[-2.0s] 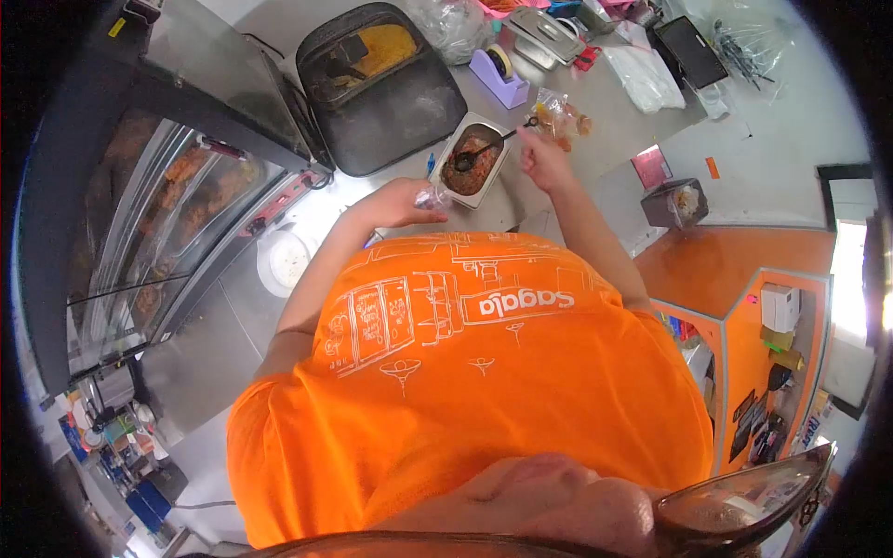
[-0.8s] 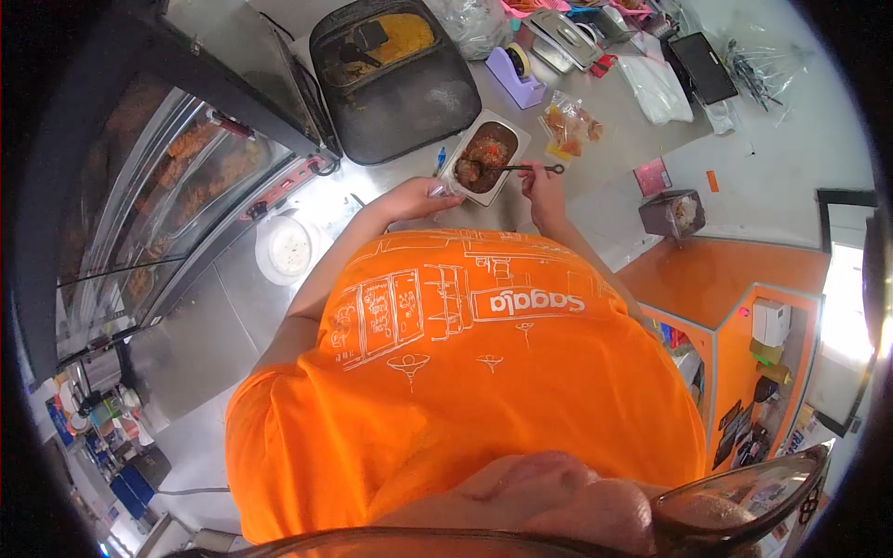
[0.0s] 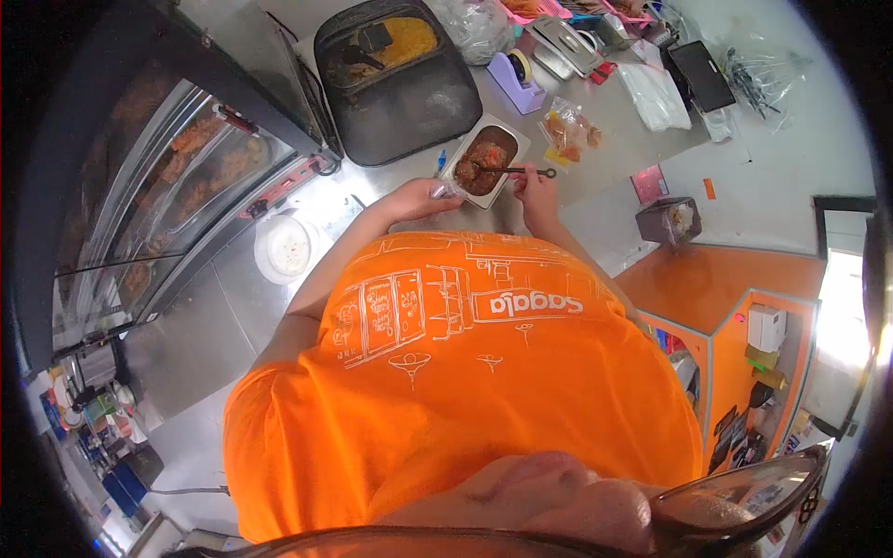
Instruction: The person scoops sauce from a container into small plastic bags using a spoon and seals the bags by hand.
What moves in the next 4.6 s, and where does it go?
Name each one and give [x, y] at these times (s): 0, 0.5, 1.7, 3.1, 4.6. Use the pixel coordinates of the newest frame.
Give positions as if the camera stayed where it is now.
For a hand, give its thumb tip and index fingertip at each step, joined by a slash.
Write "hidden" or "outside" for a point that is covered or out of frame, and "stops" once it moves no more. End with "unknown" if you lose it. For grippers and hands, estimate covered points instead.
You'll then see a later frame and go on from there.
black long-handled spoon: [505, 170] [510, 179] [506, 175] [514, 172] [530, 170]
small clear zip bag: [446, 188] [446, 186] [445, 185] [473, 171] [422, 175]
bunch of empty small clear zip bags: [437, 191] [435, 190] [431, 186] [463, 175] [408, 185]
left hand: [459, 205]/[458, 202] [457, 203]/[457, 201] [447, 194]/[458, 194] [476, 188]/[477, 164] [432, 187]/[428, 171]
right hand: [527, 164]/[512, 167] [536, 173]/[519, 177] [531, 168]/[514, 173] [520, 169]/[509, 170] [563, 165]/[546, 160]

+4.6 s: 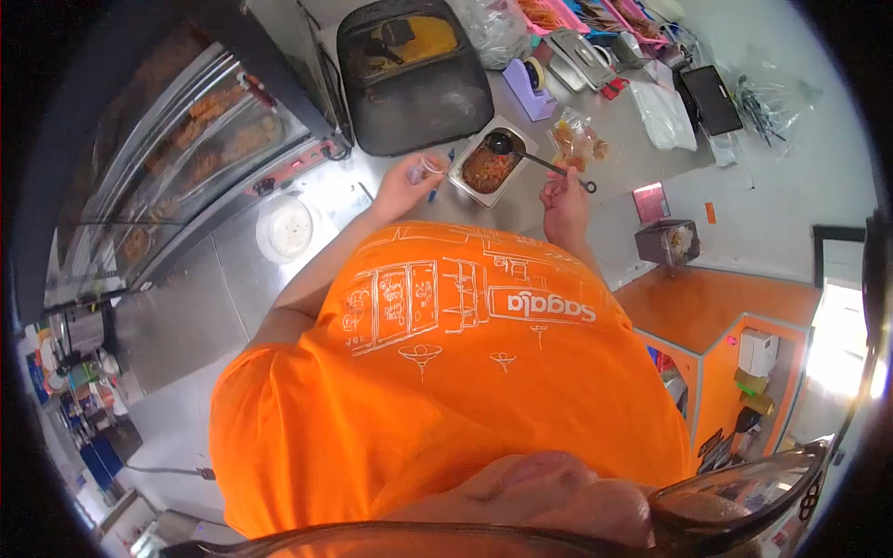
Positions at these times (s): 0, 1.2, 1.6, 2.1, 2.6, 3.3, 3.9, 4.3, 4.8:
black long-handled spoon: [537, 160] [464, 170] stops
small clear zip bag: [431, 166] [392, 166] [478, 170] [485, 188] [493, 186] [493, 179] [494, 183] [490, 197] [490, 208]
bunch of empty small clear zip bags: [416, 174] [360, 180] [435, 172] [442, 176] [437, 178] [434, 168] [437, 176] [455, 191] [449, 192]
left hand: [439, 178]/[437, 163] [373, 177]/[363, 174] [457, 184]/[458, 171] [460, 184]/[453, 180] [462, 188]/[462, 174] [457, 168]/[461, 167] [462, 179]/[459, 181] [471, 196]/[468, 196] [468, 189]/[467, 202]
right hand: [568, 169]/[552, 163] [509, 190]/[498, 184] [484, 165]/[471, 172] [474, 187]/[477, 182] [501, 177]/[500, 171] [497, 183]/[488, 184] [495, 191]/[492, 195] [482, 197]/[483, 198] [490, 211]/[493, 216]

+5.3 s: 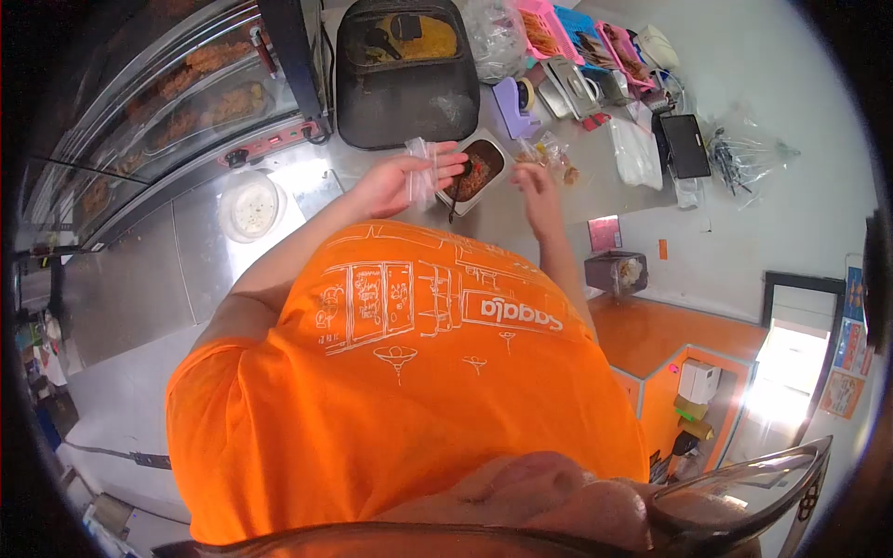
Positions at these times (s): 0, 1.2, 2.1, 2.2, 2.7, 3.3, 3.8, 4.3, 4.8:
black long-handled spoon: [459, 190] [459, 190] [459, 190] [459, 190] [459, 190] [459, 190] [459, 190] [459, 190] [487, 168]
small clear zip bag: [420, 162] [445, 163] [446, 187] [444, 195] [465, 162] [460, 154] [481, 161] [459, 183] [408, 185]
bunch of empty small clear zip bags: [421, 184] [427, 170] hidden hidden hidden hidden [462, 168] [453, 185] [399, 184]
left hand: [429, 160]/[453, 145] [453, 180]/[450, 181] [438, 194]/[429, 182] [442, 194]/[435, 179] [454, 171]/[451, 177] [450, 160]/[445, 148] [464, 177]/[467, 150] [454, 206]/[471, 171] [414, 206]/[408, 192]
right hand: [518, 174]/[513, 172] [452, 195]/[461, 182] [452, 203]/[461, 187] [448, 209]/[457, 191] [479, 171]/[467, 182] [452, 168]/[469, 171] [485, 154]/[499, 160] [465, 180]/[481, 163] [479, 184]/[479, 176]

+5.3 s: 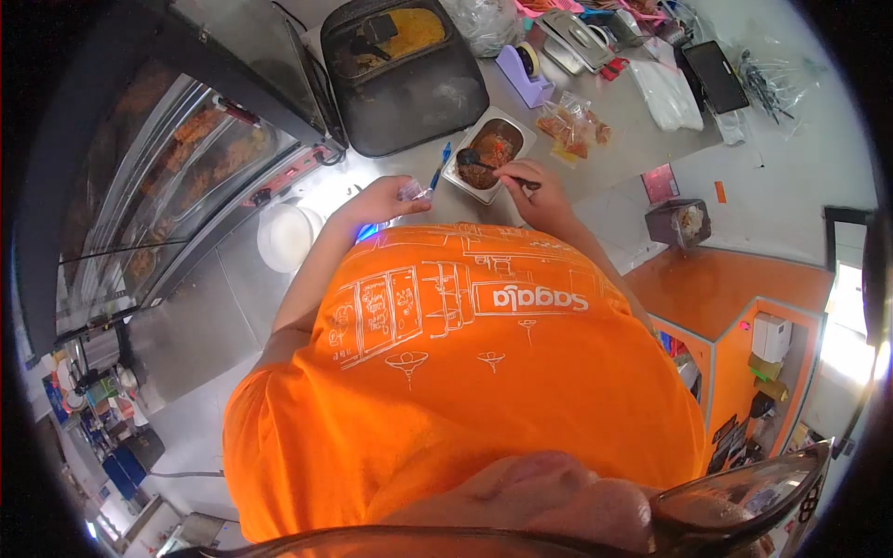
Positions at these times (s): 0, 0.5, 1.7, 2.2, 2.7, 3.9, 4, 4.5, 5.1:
black long-handled spoon: [497, 170] [496, 175] [487, 180] [497, 162] [475, 181] [501, 176] [495, 181] [504, 170] [534, 156]
small clear zip bag: [417, 193] [416, 197] [434, 192] [450, 188] [453, 186] [451, 185] [451, 186] [447, 185] [464, 165]
bunch of empty small clear zip bags: [407, 193] [406, 198] [424, 195] [439, 191] [442, 187] [440, 187] [440, 188] [437, 188] [450, 168]
left hand: [427, 209]/[418, 201] [429, 213]/[420, 206] [445, 212]/[437, 203] [460, 204]/[460, 197] [464, 200]/[463, 199] [462, 200]/[464, 195] [462, 200]/[465, 195] [463, 200]/[466, 197] [471, 185]/[463, 170]
right hand: [505, 180]/[503, 176] [506, 182]/[504, 178] [494, 173]/[498, 178] [502, 159]/[505, 168] [479, 182]/[477, 181] [519, 170]/[507, 174] [506, 177]/[498, 179] [527, 165]/[512, 168] [574, 160]/[556, 158]

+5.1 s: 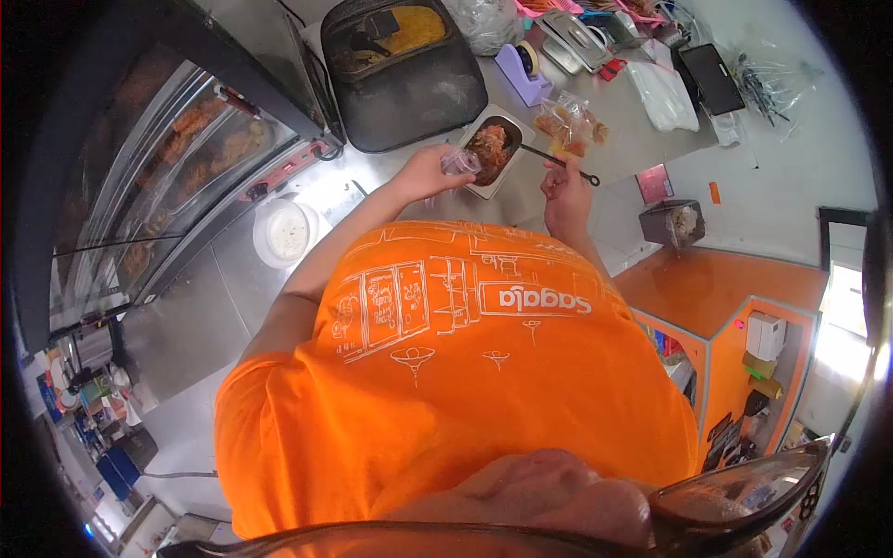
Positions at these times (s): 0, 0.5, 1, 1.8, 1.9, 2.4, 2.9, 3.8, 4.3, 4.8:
black long-handled spoon: [537, 152] [529, 155] [514, 170] [527, 144] [530, 148] [514, 160] [522, 165] [507, 160] [525, 150] [459, 190]
small clear zip bag: [465, 162] [479, 162] [473, 146] [426, 154] [392, 165] [341, 216] [348, 203] [464, 143] [464, 144] [474, 156]
bunch of empty small clear zip bags: [451, 165] [465, 162] [459, 151] [414, 160] [382, 172] [319, 200] [359, 180] [452, 143] [451, 146] hidden
left hand: [471, 182]/[463, 167] [483, 176]/[481, 151] [476, 158]/[475, 141] [439, 163]/[434, 150] [406, 173]/[403, 162] [340, 205]/[321, 197] [357, 213]/[333, 201] [476, 156]/[466, 140] [475, 161]/[464, 144] [488, 171]/[478, 160]
right hand: [575, 158]/[556, 156] [550, 144]/[532, 151] [519, 183]/[514, 172] [573, 150]/[552, 145] [576, 152]/[556, 148] [569, 156]/[551, 155] [575, 162]/[559, 162] [536, 169]/[527, 163] [556, 157]/[545, 149] [499, 160]/[485, 164]

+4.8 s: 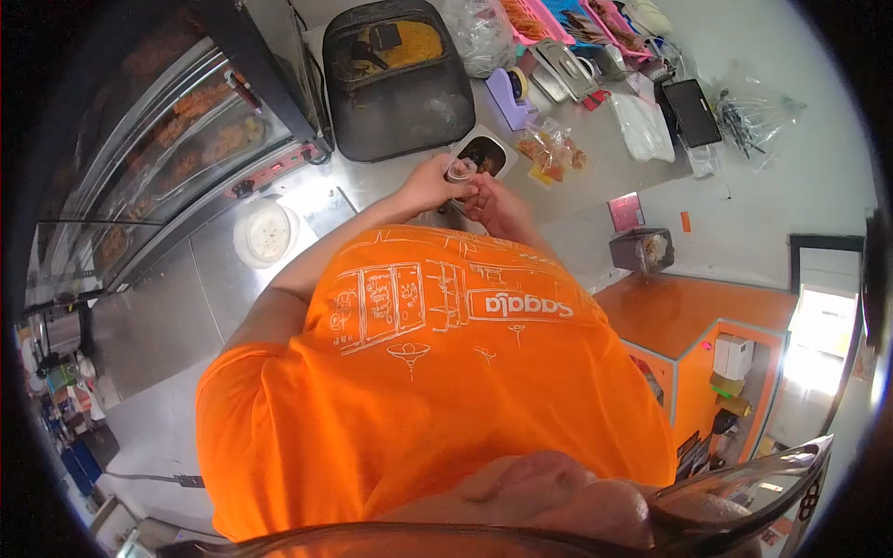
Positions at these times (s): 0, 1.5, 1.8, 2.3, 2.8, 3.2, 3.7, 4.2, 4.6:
small clear zip bag: [462, 172] [477, 179] [473, 178] [472, 182] [478, 183] [469, 182] [486, 196] [476, 197] [478, 211]
bunch of empty small clear zip bags: hidden [452, 159] [450, 158] [447, 159] [449, 162] [440, 157] [451, 172] [445, 174] [459, 195]
left hand: [474, 187]/[465, 176] [476, 165]/[473, 167] [472, 160]/[471, 166] [470, 158]/[470, 159] [470, 167]/[469, 168] [466, 159]/[467, 161] [473, 175]/[473, 181] [468, 177]/[465, 189] [476, 201]/[471, 206]
right hand: [485, 178]/[471, 180] [503, 173]/[496, 175] [500, 180]/[493, 183] [493, 182]/[488, 187] [504, 179]/[493, 185] [492, 188]/[485, 193] [517, 176]/[503, 182] [498, 190]/[490, 195] [484, 202]/[480, 207]

